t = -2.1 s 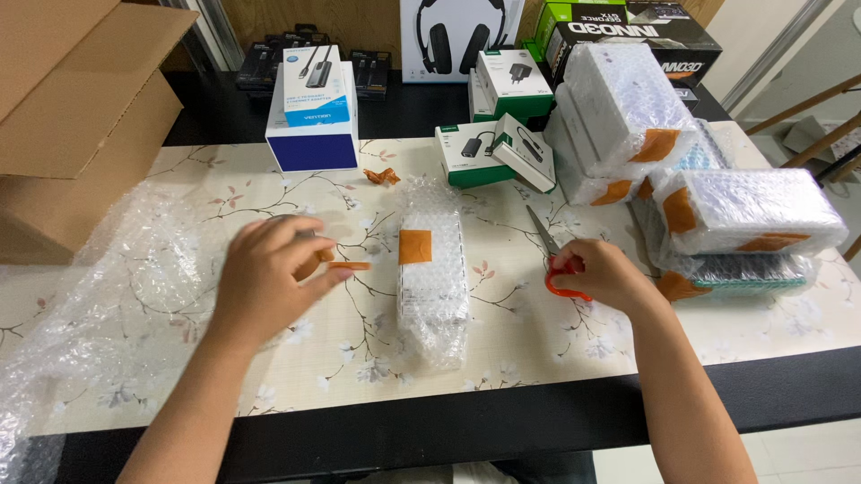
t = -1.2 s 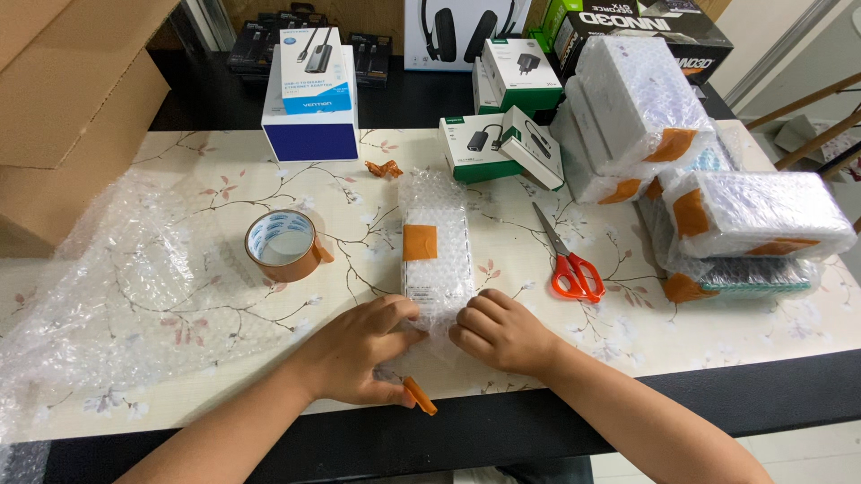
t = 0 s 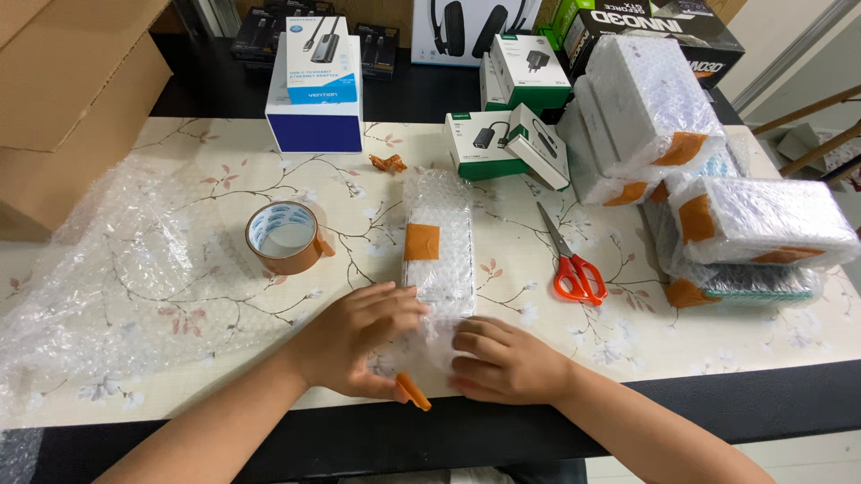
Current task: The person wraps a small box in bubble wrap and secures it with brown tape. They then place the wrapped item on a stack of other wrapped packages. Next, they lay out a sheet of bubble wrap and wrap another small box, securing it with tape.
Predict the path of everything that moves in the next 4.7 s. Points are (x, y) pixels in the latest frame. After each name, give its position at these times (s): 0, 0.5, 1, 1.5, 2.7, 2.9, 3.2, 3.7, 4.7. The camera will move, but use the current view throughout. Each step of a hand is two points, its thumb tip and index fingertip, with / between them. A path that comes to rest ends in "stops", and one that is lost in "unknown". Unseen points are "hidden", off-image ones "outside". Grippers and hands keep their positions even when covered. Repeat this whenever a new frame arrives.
small bubble-wrapped box: (439, 262) (439, 261) (437, 256) (436, 248) (438, 250) (439, 250) (438, 248) (434, 245) (430, 245)
short piece of brown tape: (413, 393) (405, 410) (417, 416) (421, 415) (424, 373) (429, 368) (451, 359) (446, 324) (442, 314)
left hand: (409, 400)/(419, 330) (399, 418)/(429, 332) (416, 423)/(423, 336) (416, 424)/(444, 339) (416, 376)/(441, 314) (417, 382)/(439, 314) (413, 409)/(441, 314) (440, 349)/(437, 324) (434, 321)/(424, 321)
right hand: (452, 385)/(457, 366) (441, 361)/(449, 358) (446, 345)/(439, 342) (442, 300)/(441, 302) (420, 369)/(430, 377) (433, 363)/(436, 365) (448, 352)/(449, 359) (453, 315)/(452, 312) (450, 304)/(447, 310)

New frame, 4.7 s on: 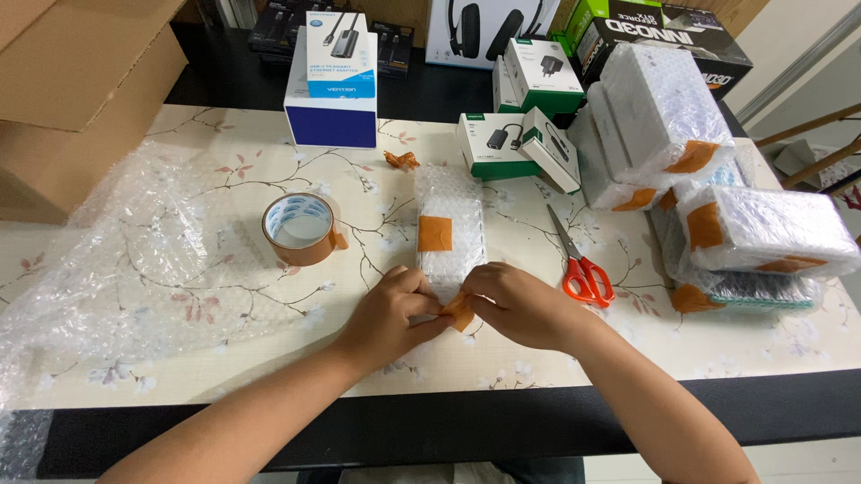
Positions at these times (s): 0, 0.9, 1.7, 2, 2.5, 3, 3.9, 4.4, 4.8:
short piece of brown tape: (459, 311) (456, 311) (456, 297) (455, 296) (459, 298) (458, 297) (457, 288) stops
left hand: (451, 317)/(441, 317) (446, 325)/(450, 293) (448, 319)/(441, 302) (446, 322)/(439, 313) (445, 320)/(436, 312) (450, 321)/(433, 317) (445, 318)/(454, 276) (417, 309)/(447, 279) (421, 326)/(446, 262)
right hand: (468, 300)/(464, 307) (464, 306)/(464, 303) (456, 293)/(456, 276) (454, 295)/(456, 272) (452, 294)/(453, 245) (472, 277)/(468, 241) (462, 321)/(451, 313) (454, 374)/(425, 332) (447, 370)/(420, 330)

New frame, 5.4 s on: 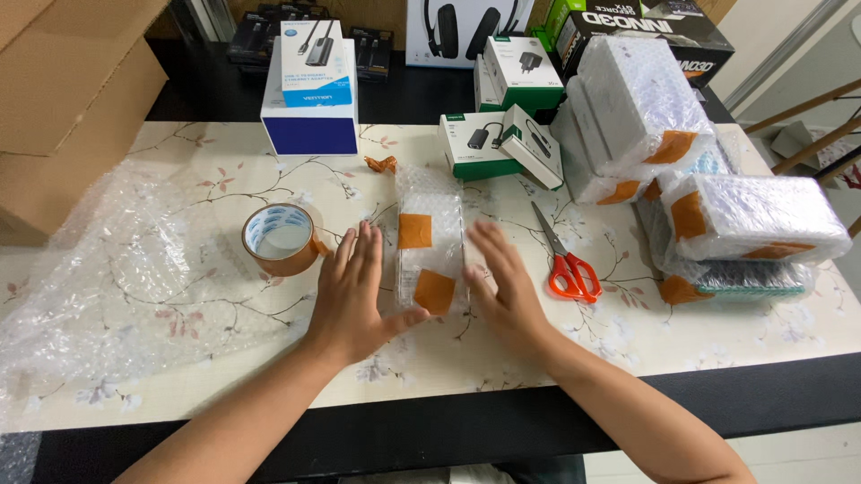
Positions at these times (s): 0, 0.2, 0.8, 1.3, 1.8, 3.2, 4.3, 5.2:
small bubble-wrapped box: (430, 245) (432, 248) (433, 263) (445, 337) (451, 257) (468, 268) (466, 258) (478, 269)
short piece of brown tape: (433, 292) (433, 296) (435, 328) (439, 327) stops
left hand: (433, 319)/(377, 230) (438, 311)/(401, 262) (408, 324)/(400, 269) (407, 315)/(411, 281) (407, 286)/(380, 207) (457, 306)/(474, 256) (462, 291)/(458, 193) (478, 283)/(471, 245)
right hand: (466, 273)/(465, 232) (449, 282)/(465, 249) (455, 321)/(479, 257) (490, 285)/(468, 271) (468, 296)/(500, 228) (503, 292)/(533, 236) (494, 276)/(502, 234) (497, 239)/(476, 228)

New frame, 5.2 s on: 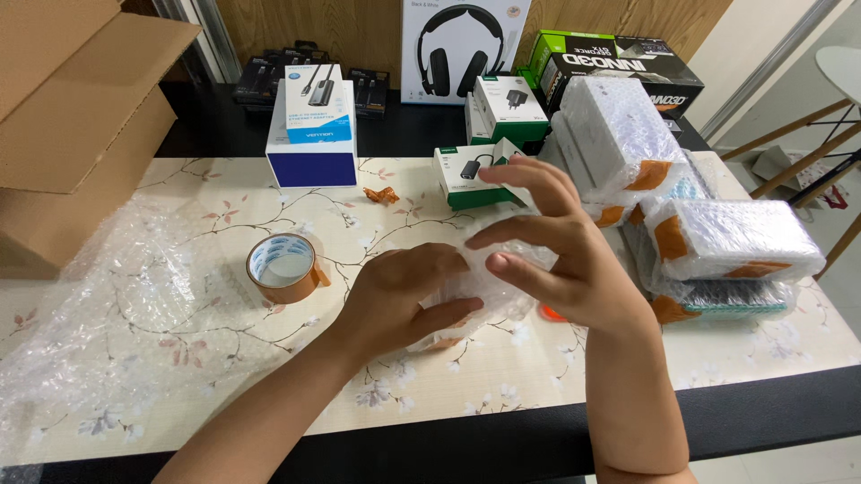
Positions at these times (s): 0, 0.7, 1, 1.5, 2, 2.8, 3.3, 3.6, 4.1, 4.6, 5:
small bubble-wrapped box: (474, 289) (477, 281) (468, 276) (445, 270) (444, 272) (442, 276) (435, 279) stops
left hand: (474, 302)/(467, 267) (466, 293)/(474, 265) (465, 307)/(462, 253) (444, 261)/(431, 235) (433, 257)/(442, 231) (421, 225)/(431, 211) (413, 231)/(412, 206) (416, 235)/(417, 210) (418, 226)/(428, 206) (419, 231)/(421, 207) (419, 232)/(413, 208)
right hand: (490, 260)/(470, 251) (560, 209)/(544, 214) (552, 290)/(535, 252) (473, 276)/(461, 208) (445, 252)/(456, 217) (448, 237)/(469, 188) (433, 247)/(437, 215) (438, 245)/(430, 218) (450, 245)/(422, 242) (427, 238)/(442, 193) (432, 245)/(444, 207)

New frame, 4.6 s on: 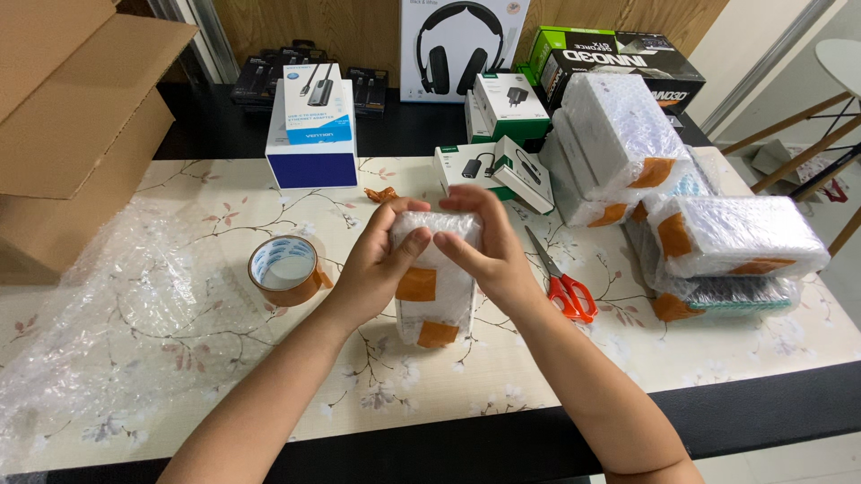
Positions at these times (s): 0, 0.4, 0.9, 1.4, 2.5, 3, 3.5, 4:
small bubble-wrapped box: (436, 280) (433, 280) (429, 287) (430, 286) (452, 297) (456, 309) stops
roll of brown tape: (285, 269) (285, 269) (285, 269) (285, 269) (285, 269) (302, 277) (345, 259) (440, 269)
short piece of brown tape: (437, 335) (435, 334) (437, 338) (437, 337) (400, 285) (392, 301) stops
left hand: (422, 232)/(422, 207) (421, 233)/(415, 208) (429, 244)/(430, 205) (421, 241)/(414, 202) (400, 277)/(385, 265) (332, 284)/(330, 246) (364, 290)/(379, 249) (444, 310)/(469, 259)
right hand: (429, 238)/(443, 193) (435, 245)/(446, 207) (427, 264)/(434, 219) (423, 270)/(432, 221) (512, 282)/(508, 267) (512, 292)/(517, 268) (478, 304)/(484, 280) (489, 296)/(491, 283)

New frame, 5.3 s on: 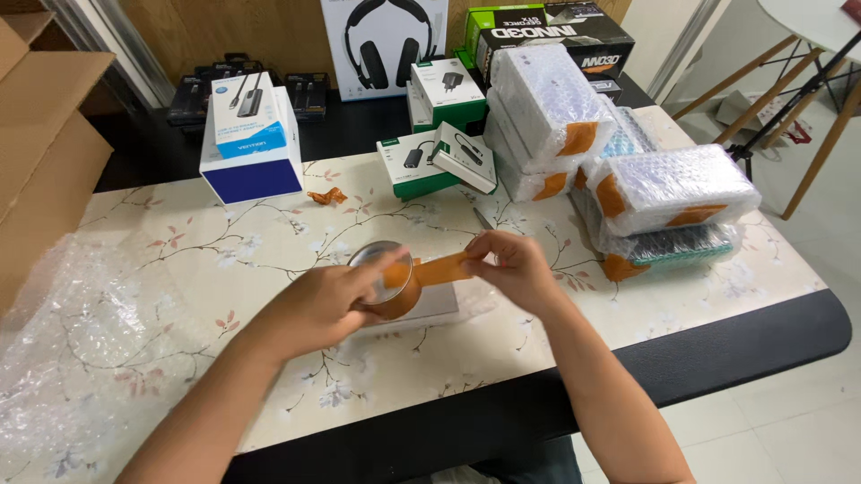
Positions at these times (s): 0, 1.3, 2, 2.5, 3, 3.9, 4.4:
roll of brown tape: (385, 280) (424, 313) (380, 290) (385, 289) (382, 289) (385, 273) (363, 281)
red-handled scissors: (484, 223) (484, 223) (510, 262) (484, 267) (449, 255) (459, 248) (515, 253)
short piece of brown tape: hidden (435, 243) (392, 233) (392, 232) (390, 231) (323, 195) (334, 270)
left hand: (373, 323)/(402, 251) (425, 256)/(429, 245) (377, 223)/(381, 220) (380, 225)/(385, 216) (381, 227)/(386, 217) (302, 198)/(314, 189) (330, 278)/(358, 292)
right hand: (463, 266)/(467, 260) (506, 233)/(517, 235) (529, 282)/(542, 272) (544, 291)/(529, 253) (500, 274)/(496, 232) (497, 261)/(498, 234) (522, 262)/(515, 256)

